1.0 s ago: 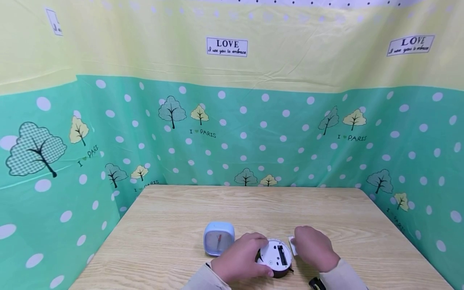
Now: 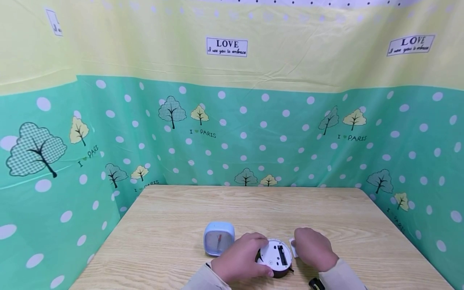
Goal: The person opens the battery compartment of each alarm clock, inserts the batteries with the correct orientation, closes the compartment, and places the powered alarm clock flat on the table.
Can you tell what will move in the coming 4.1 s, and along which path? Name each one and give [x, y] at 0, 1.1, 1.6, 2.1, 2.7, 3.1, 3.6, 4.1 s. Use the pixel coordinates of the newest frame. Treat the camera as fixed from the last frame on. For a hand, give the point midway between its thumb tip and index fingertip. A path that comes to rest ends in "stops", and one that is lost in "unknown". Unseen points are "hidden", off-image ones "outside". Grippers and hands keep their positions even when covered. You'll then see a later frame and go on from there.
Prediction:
right hand: [293, 249] [294, 250] [294, 250] [294, 250] [297, 248] [300, 247] [304, 245] [308, 243]

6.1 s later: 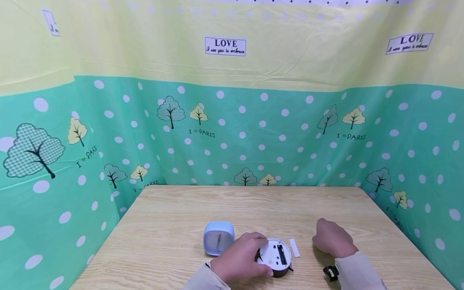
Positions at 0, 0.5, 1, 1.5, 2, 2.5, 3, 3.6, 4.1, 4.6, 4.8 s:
black AA battery: hidden hidden hidden hidden hidden [301, 235] [298, 240] [296, 235] [294, 234] [291, 235] [290, 235]
right hand: [318, 240] [317, 237] [316, 240] [314, 242] [309, 239] [303, 237] [299, 239] [298, 238] [295, 238] [292, 242] [291, 242]

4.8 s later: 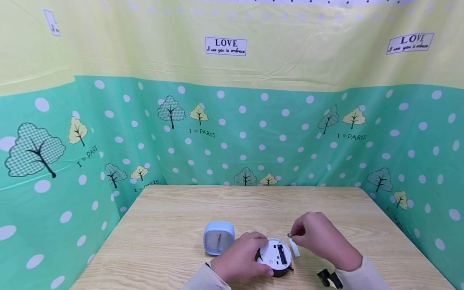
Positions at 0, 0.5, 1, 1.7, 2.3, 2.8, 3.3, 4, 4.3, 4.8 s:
black AA battery: [290, 235] [289, 238] [287, 242] [285, 246] [283, 248] [282, 250] stops
right hand: [291, 242] [289, 245] [288, 248] [287, 253] [284, 255] [284, 256] [283, 258] stops

